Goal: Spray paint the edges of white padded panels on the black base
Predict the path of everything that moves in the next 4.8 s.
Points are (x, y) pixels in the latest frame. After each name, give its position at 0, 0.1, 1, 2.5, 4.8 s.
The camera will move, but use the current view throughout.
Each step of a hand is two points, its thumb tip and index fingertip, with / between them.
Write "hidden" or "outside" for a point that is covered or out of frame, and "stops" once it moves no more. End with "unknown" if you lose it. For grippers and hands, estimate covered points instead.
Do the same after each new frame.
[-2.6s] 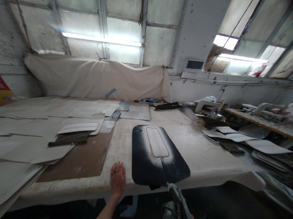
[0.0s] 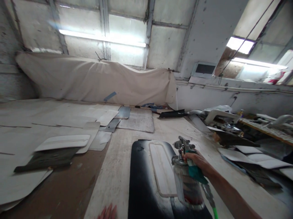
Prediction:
metal spray gun with green hose: (189, 173) (187, 173) (178, 183) outside hidden
right hand: (186, 157)/(186, 159) (183, 157)/(184, 159) (175, 168)/(174, 168) outside unknown

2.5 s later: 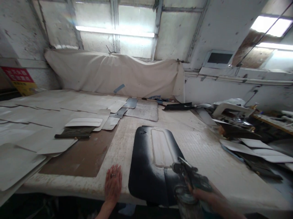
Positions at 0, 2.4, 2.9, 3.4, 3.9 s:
metal spray gun with green hose: (190, 186) hidden hidden (101, 137) (101, 137)
black stencil sheet: (158, 169) (158, 169) (158, 169) (158, 169) (164, 168)

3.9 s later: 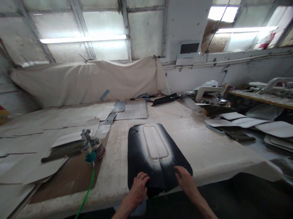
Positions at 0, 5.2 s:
black stencil sheet: (158, 160) (141, 136)

